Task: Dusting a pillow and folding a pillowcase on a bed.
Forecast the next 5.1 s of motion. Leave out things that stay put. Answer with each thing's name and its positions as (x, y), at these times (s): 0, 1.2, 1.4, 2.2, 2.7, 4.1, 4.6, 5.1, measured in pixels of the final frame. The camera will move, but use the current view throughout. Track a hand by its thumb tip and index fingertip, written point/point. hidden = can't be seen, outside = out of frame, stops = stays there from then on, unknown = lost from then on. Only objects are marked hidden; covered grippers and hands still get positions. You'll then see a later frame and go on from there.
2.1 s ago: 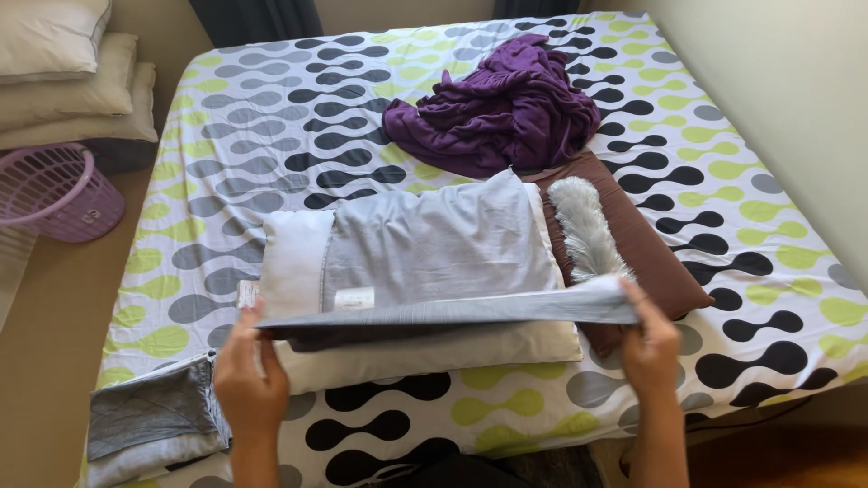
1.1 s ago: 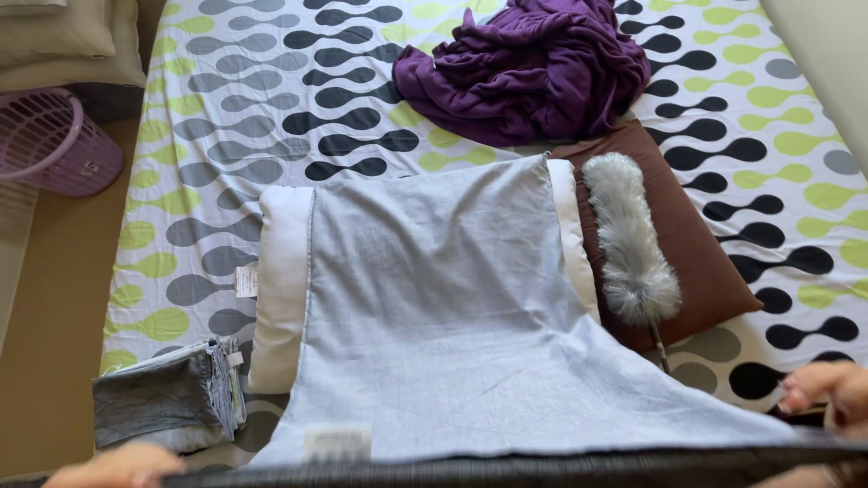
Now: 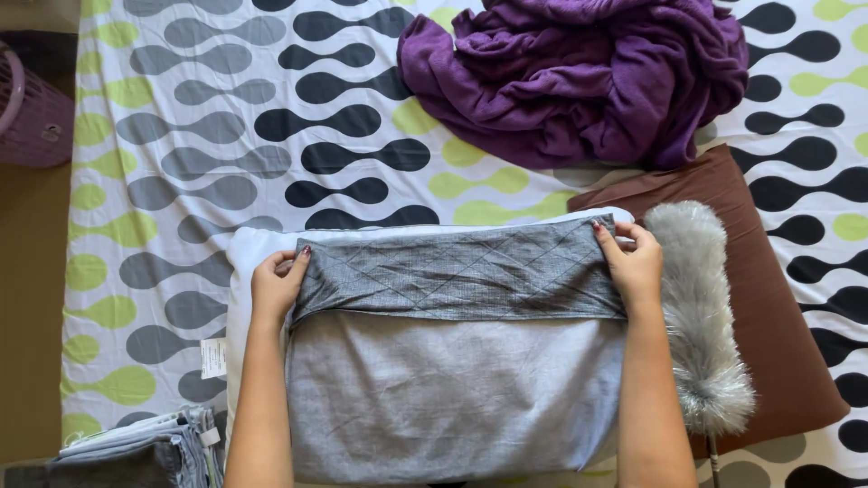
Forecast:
grey pillowcase with dark band: (457, 346) (479, 422) outside outside (462, 313) (469, 294) (479, 311) (470, 310)
left hand: (308, 255)/(300, 257) (224, 427)/(195, 435) outside outside (332, 276)/(295, 262) (325, 427)/(330, 424) (296, 458)/(306, 461) (310, 455)/(317, 454)
right hand: (598, 229)/(607, 228) (809, 450)/(818, 437) outside outside (608, 257)/(634, 231) (626, 377)/(620, 371) (679, 408)/(670, 403) (641, 405)/(635, 399)

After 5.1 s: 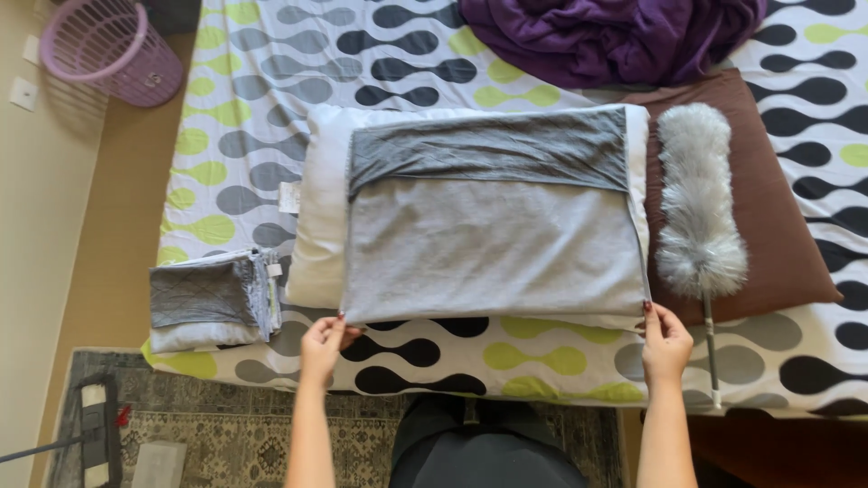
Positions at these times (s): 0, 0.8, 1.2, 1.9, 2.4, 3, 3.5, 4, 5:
grey pillowcase with dark band: (495, 220) (525, 232) (525, 235) (530, 243) (504, 232) (485, 221) (459, 235) (458, 247) (468, 218)
left hand: (340, 318)/(347, 320) (379, 327)/(383, 318) (390, 327)/(389, 330) (381, 326)/(377, 345) (372, 308)/(376, 314) (332, 292)/(338, 298) (321, 256)/(304, 255) (339, 145)/(326, 158) (243, 179)/(233, 150)
right hand: (651, 305)/(647, 303) (415, 138)/(408, 127) (379, 152)/(381, 142) (362, 120)/(366, 118) (557, 183)/(564, 183) (643, 304)/(642, 304) (668, 278)/(663, 275) (591, 137)/(603, 144) (787, 125)/(768, 140)

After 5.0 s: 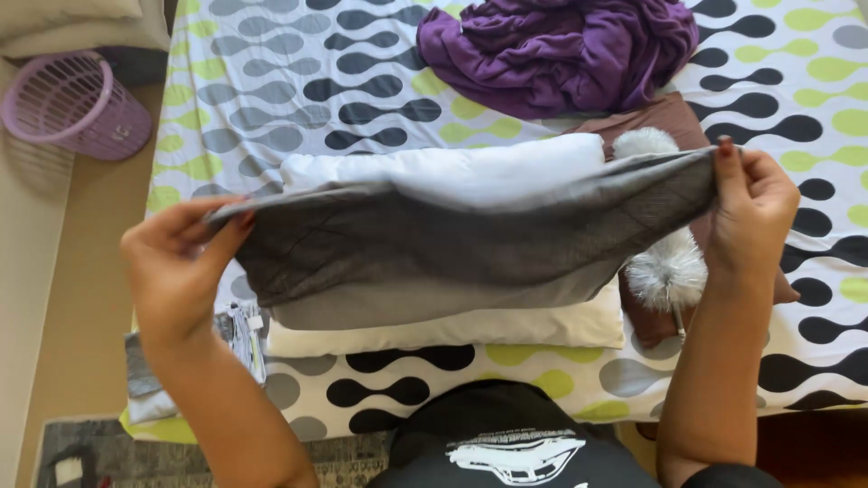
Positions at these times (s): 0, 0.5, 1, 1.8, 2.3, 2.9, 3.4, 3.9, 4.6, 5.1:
grey pillowcase with dark band: (454, 251) (452, 242) (461, 280) (472, 243) (448, 187) (408, 83) (504, 324) (478, 293) (465, 274) (487, 281)
left hand: (238, 240)/(227, 213) (117, 239)/(75, 233) (435, 229)/(418, 169) (367, 274)/(357, 261) (285, 174)/(280, 164) (151, 67)/(117, 45) (310, 452)/(320, 425) (341, 310)/(338, 289) (383, 240)/(371, 252) (400, 263)/(398, 259)
right hand: (728, 157)/(714, 169) (860, 146)/(825, 167) (445, 241)/(437, 176) (572, 118)/(577, 127) outside/(630, 2) (715, 20)/(706, 32) (784, 330)/(766, 333) (653, 267)/(645, 263) (507, 199)/(517, 177) (403, 274)/(386, 229)

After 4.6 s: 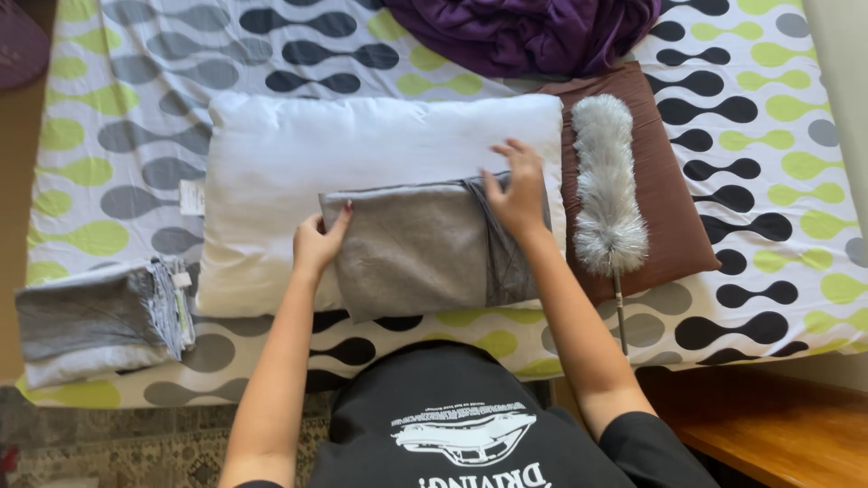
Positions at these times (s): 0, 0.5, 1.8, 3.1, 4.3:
grey pillowcase with dark band: (434, 247) (455, 260) (454, 72) (434, 188) (429, 196)
left hand: (349, 208)/(334, 221) (369, 237)/(367, 233) (292, 23)/(286, 31) (360, 140)/(357, 154) (364, 250)/(349, 210)
right hand: (484, 172)/(496, 149) (374, 250)/(356, 200) (639, 34)/(642, 12) (484, 130)/(490, 130) (509, 238)/(535, 207)

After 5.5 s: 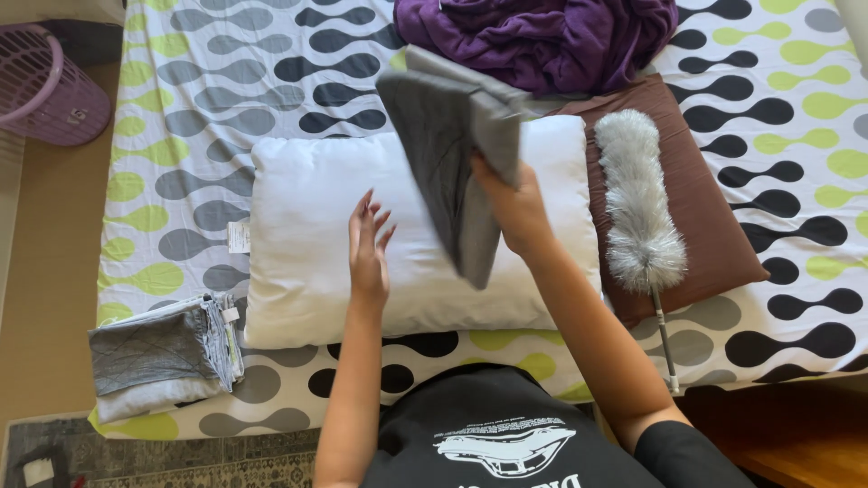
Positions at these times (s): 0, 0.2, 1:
grey pillowcase with dark band: (454, 152) (468, 155) (457, 212)
left hand: (366, 215)/(378, 193) (353, 262)/(393, 247) (409, 235)/(413, 242)
right hand: (474, 172)/(471, 165) (530, 165)/(512, 150) (547, 205)/(544, 209)

